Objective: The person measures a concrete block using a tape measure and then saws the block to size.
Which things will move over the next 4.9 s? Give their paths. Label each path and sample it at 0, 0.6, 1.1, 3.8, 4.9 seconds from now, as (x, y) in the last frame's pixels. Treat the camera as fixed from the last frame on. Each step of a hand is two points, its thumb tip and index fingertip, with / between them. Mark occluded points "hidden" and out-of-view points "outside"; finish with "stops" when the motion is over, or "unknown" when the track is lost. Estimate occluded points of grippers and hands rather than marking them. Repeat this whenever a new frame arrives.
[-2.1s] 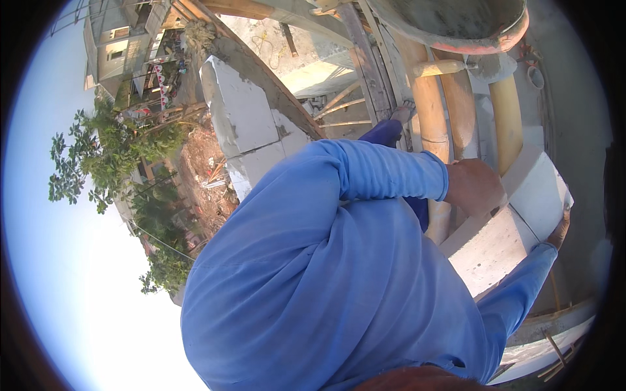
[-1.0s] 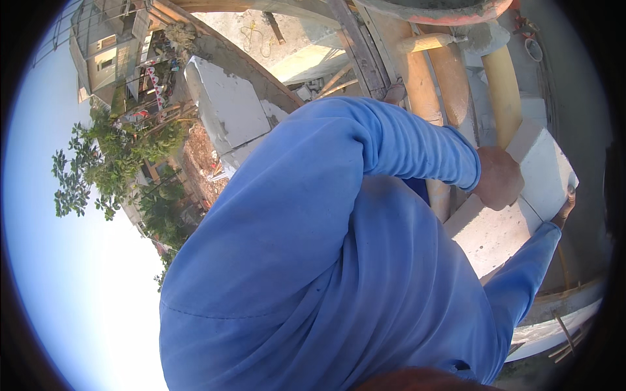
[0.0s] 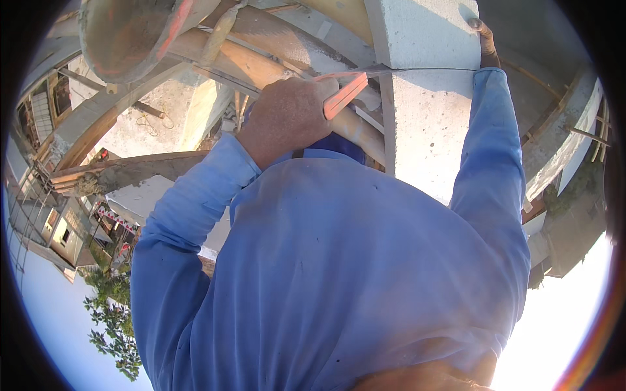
hand saw with orange handle: (364, 76) (357, 73) (382, 73) hidden (331, 28)
small white concrete block offcut: (427, 32) (432, 37) (435, 34) (507, 204) (476, 70)
left hand: (313, 113)/(309, 107) (300, 99)/(301, 94) (343, 90)/(339, 86) unknown
right hand: (468, 19)/(466, 4) (470, 22)/(476, 6) (465, 23)/(479, 6) (506, 235)/(512, 229) (471, 81)/(492, 63)

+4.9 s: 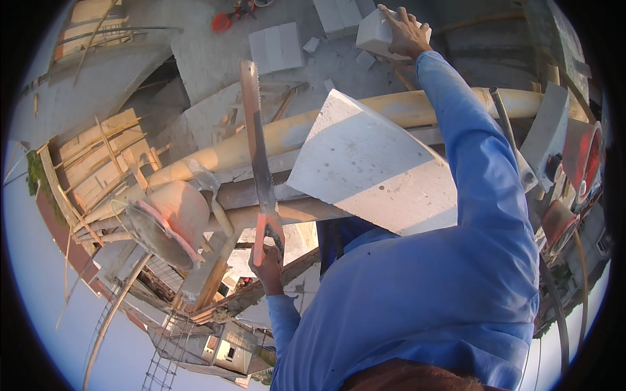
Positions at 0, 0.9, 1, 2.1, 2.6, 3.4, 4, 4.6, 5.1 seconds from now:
hand saw with orange handle: (260, 166) (266, 172) (267, 171) (270, 165) (255, 184) (282, 165) (245, 175) (246, 175) (252, 175)
large white concrete block: (377, 166) (377, 166) (377, 166) (400, 156) (409, 148) (417, 141) (407, 127) (396, 149) (394, 165)
trowel with wooden handle: (211, 194) (211, 194) (211, 194) (211, 194) (211, 194) (211, 194) (211, 194) (211, 194) (211, 176)
left hand: (274, 249)/(272, 251) (283, 243)/(279, 244) (287, 244)/(282, 244) (300, 224)/(287, 217) (284, 234)/(274, 224) (273, 195)/(275, 197) (295, 214)/(286, 213) (291, 217)/(283, 211) (228, 195)/(218, 194)
right hand: (396, 47)/(383, 8) (399, 40)/(394, 14) (394, 38)/(389, 15) (446, 150)/(431, 125) (452, 141)/(434, 115) (454, 137)/(438, 116) (446, 128)/(431, 115) (429, 143)/(441, 112) (436, 223)/(436, 218)

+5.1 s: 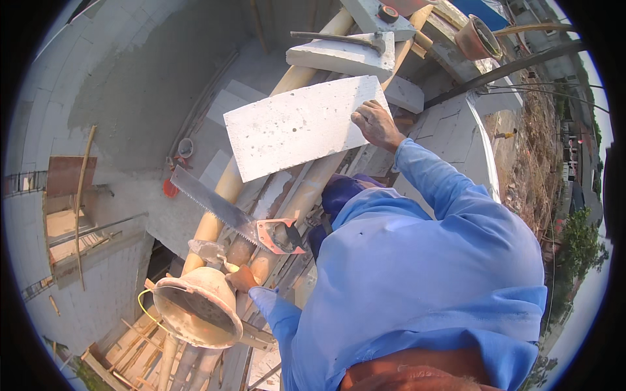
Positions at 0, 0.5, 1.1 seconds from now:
trowel with wooden handle: (217, 256) (192, 250) (199, 146)
left hand: (242, 267)/(234, 274) (232, 257)/(228, 265) (238, 168)/(234, 174)
right hand: (357, 117)/(358, 117) (454, 80)/(452, 81) (499, 58)/(493, 63)

